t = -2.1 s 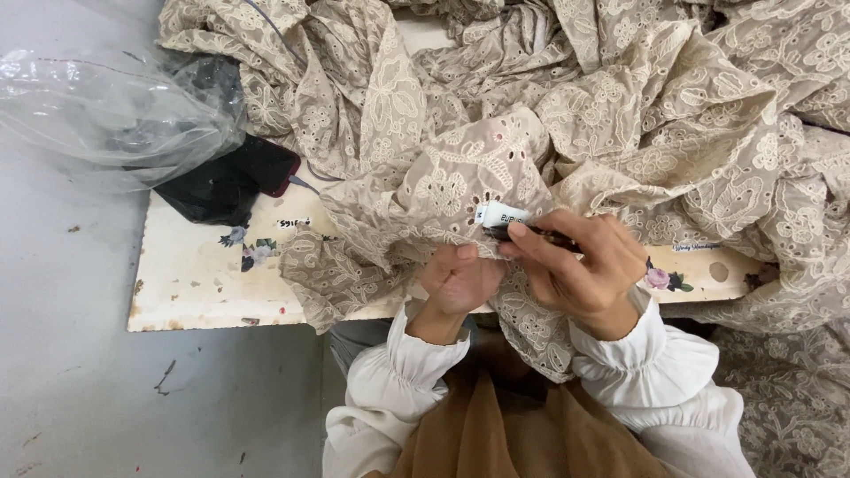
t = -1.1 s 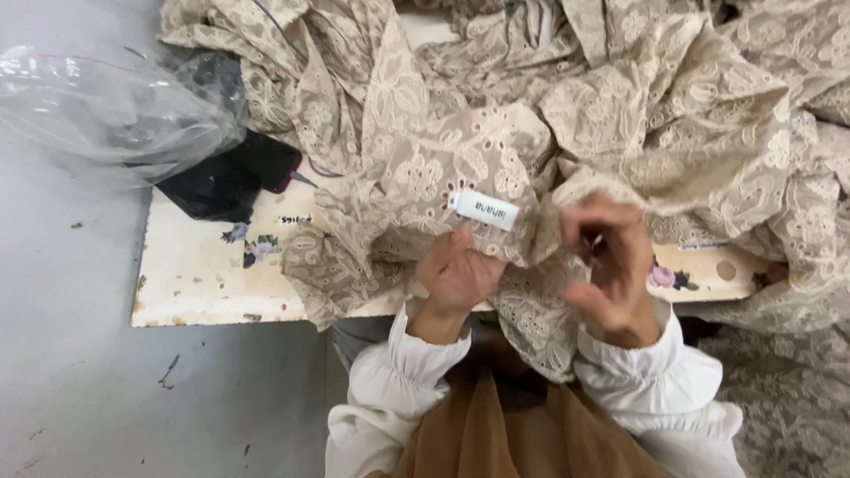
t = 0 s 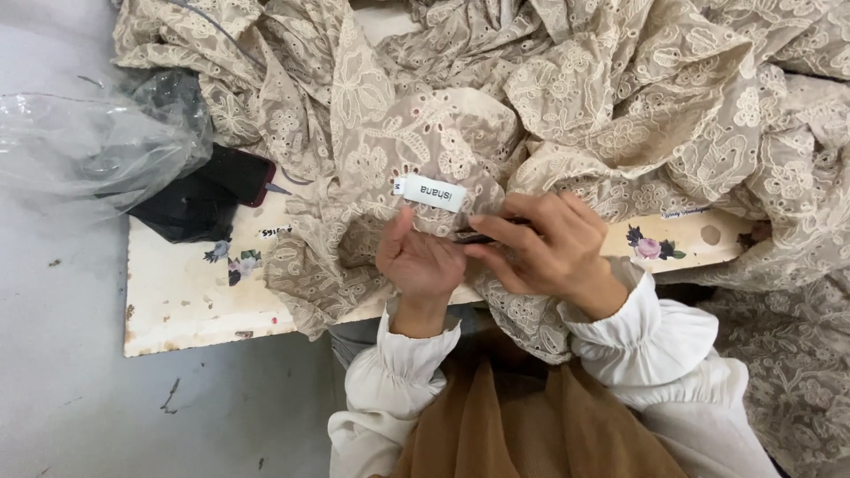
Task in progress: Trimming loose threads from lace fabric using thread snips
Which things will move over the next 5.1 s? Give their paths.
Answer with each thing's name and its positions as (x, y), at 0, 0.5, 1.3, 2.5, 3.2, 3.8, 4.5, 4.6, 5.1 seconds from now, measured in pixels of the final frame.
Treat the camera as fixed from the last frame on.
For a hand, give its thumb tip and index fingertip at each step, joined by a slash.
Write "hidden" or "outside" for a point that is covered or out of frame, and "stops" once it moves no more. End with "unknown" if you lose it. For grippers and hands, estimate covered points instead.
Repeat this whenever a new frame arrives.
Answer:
beige lace garment: (432, 153) (426, 149) (462, 77) (431, 154) (426, 155) (448, 167) (454, 157) (460, 156) (463, 157)
dark metal thread snips: (481, 238) (458, 246) hidden (497, 205) (520, 210) (558, 224) (631, 194) (622, 171) (570, 183)
left hand: (400, 212)/(417, 175) (374, 196)/(392, 162) (328, 115)/(380, 77) (433, 224)/(439, 228) (372, 219)/(402, 221) (382, 228)/(402, 211) (362, 220)/(399, 236) (374, 225)/(392, 243) (383, 221)/(443, 237)
right hand: (474, 242)/(476, 220) (448, 246)/(442, 219) unknown

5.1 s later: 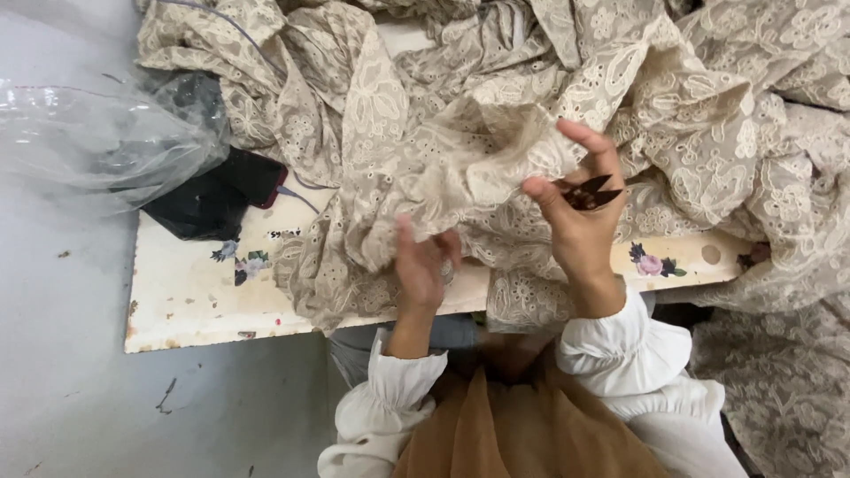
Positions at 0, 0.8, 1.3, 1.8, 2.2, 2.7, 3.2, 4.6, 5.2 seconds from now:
beige lace garment: (485, 166) (484, 178) (501, 204) (489, 39) (478, 148) (494, 153) (483, 131) (481, 154) (479, 155)
dark metal thread snips: (590, 195) (614, 213) (665, 207) (710, 202) (741, 198) (644, 158) (610, 155) (584, 226) (565, 239)
left hand: (399, 227)/(456, 245) (493, 231)/(488, 212) (333, 247)/(386, 251) (255, 81)/(276, 23) (418, 306)/(444, 308) (388, 174)/(381, 167) (435, 144)/(437, 131) (499, 190)/(480, 240) (502, 193)/(497, 236)
right hand: (524, 181)/(567, 129) (563, 192)/(598, 144) unknown

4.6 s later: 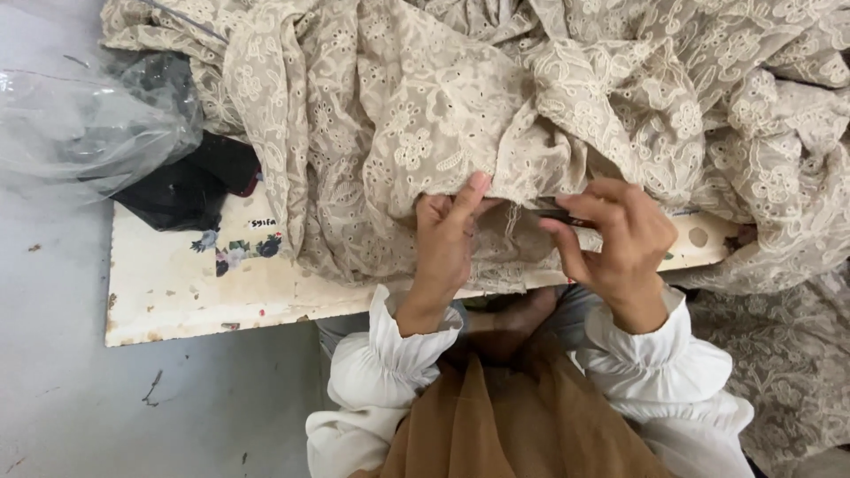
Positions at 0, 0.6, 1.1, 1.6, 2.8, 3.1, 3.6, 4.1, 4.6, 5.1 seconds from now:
beige lace garment: (458, 139) (455, 141) (455, 134) (454, 139) (441, 136) (453, 135) (450, 140) (451, 146) (463, 149) (458, 155)
dark metal thread snips: (564, 214) (546, 227) (660, 261) (575, 264) (548, 202) (585, 166) (625, 126) (584, 230) (649, 175) (650, 179)
left hand: (478, 178)/(459, 229) (479, 181)/(476, 225) (481, 181)/(467, 226) (503, 178)/(482, 235) (507, 242)/(497, 221) (442, 182)/(434, 160) (444, 164)/(440, 150) (442, 159)/(419, 104) (402, 155)/(388, 140) (445, 184)/(455, 190)
right hand: (545, 232)/(565, 204) (527, 219)/(534, 218) (555, 240)/(581, 219) (557, 207)/(541, 206) (534, 193)/(546, 176) (585, 129)/(577, 130) (590, 132)/(603, 153) (539, 244)/(541, 208) (612, 171)/(631, 200) (614, 162)/(602, 135)

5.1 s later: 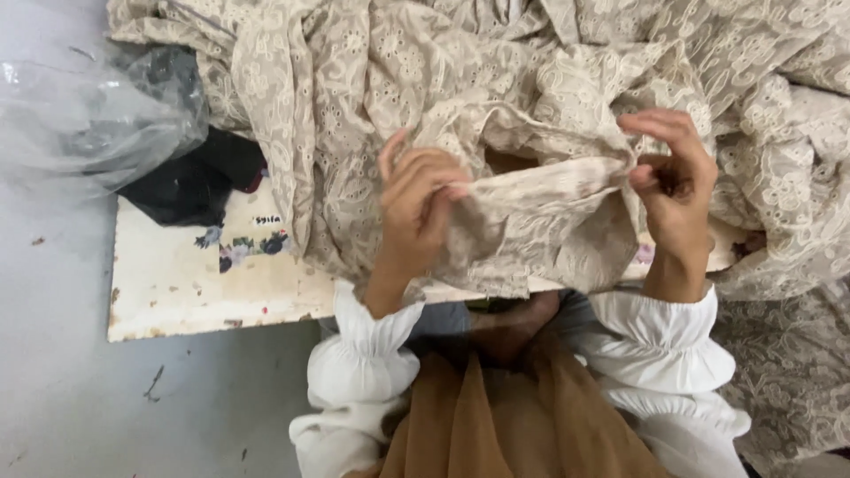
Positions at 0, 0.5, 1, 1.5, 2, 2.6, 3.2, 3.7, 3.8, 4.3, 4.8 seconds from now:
beige lace garment: (471, 153) (468, 146) (457, 142) stops
dark metal thread snips: (668, 179) (698, 132) (692, 155) (678, 166) (701, 262) (621, 220) (570, 208) (558, 208) (558, 209) (553, 211) (700, 161)
left hand: (458, 183)/(468, 188) (449, 254)/(435, 248) (508, 205)/(496, 171) (514, 201)/(513, 205) (528, 213)/(525, 207) (527, 206)/(517, 205) (528, 207)/(527, 205) (525, 209)/(527, 206) (524, 208)/(526, 206) (523, 207)/(526, 210) (521, 203)/(524, 200)
right hand: (631, 162)/(619, 134) (627, 122)/(651, 103) (630, 151)/(640, 128) (616, 157)/(623, 144) (637, 244)/(625, 247) (578, 235)/(584, 230) (577, 214)/(585, 201) (565, 220)/(576, 204) (561, 219)/(573, 202) (556, 210)/(567, 200) (651, 131)/(640, 107)

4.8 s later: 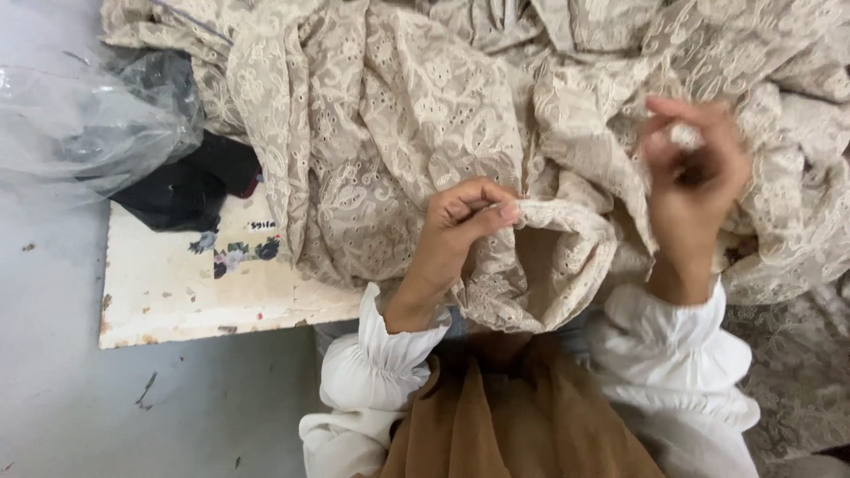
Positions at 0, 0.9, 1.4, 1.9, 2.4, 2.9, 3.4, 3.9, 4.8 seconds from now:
dark metal thread snips: (693, 170) (654, 295) (583, 248) (587, 209) (600, 231) (556, 244) (591, 210) (628, 236) hidden
left hand: (517, 211)/(520, 208) (516, 218)/(490, 272) (543, 240)/(535, 279) (537, 235)/(529, 275) (534, 232)/(533, 275) (524, 213)/(523, 272) (512, 215)/(489, 272) (512, 216)/(494, 271) (507, 212)/(487, 269)
right hand: (645, 140)/(634, 116) (608, 277)/(610, 265) (557, 211)/(568, 207) (583, 218)/(601, 197) (566, 238)/(573, 209) (553, 217)/(548, 207) (581, 215)/(596, 198) (591, 252)/(621, 206) (624, 288)/(642, 248)

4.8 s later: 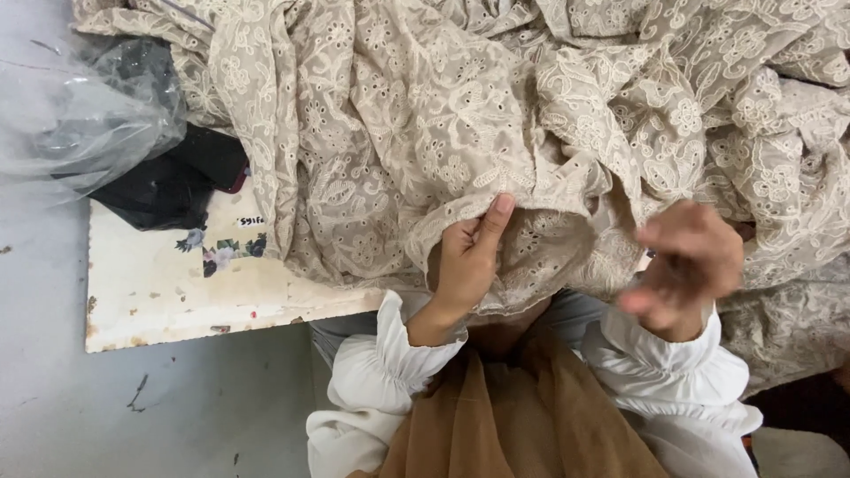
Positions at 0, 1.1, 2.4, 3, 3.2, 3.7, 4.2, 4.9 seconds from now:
beige lace garment: (445, 146) (452, 149) (452, 142) (445, 150) (437, 151) (432, 146) (436, 138) (400, 154)
dark metal thread snips: hidden (605, 223) (596, 162) (503, 248) (527, 319) (486, 226) (515, 295) (407, 244)
left hand: (506, 204)/(486, 263) (361, 171)/(328, 162) (438, 232)/(468, 223) (414, 217)/(413, 213) (402, 212)/(413, 220) (401, 212)/(412, 239) (404, 214)/(414, 237) (350, 213)/(353, 236)
right hand: (627, 281)/(644, 239) (570, 189)/(572, 168) (545, 144)/(554, 137) (457, 230)/(469, 210) (476, 305)/(475, 283) (474, 228)/(484, 222) (463, 264)/(466, 244) (369, 223)/(372, 213)

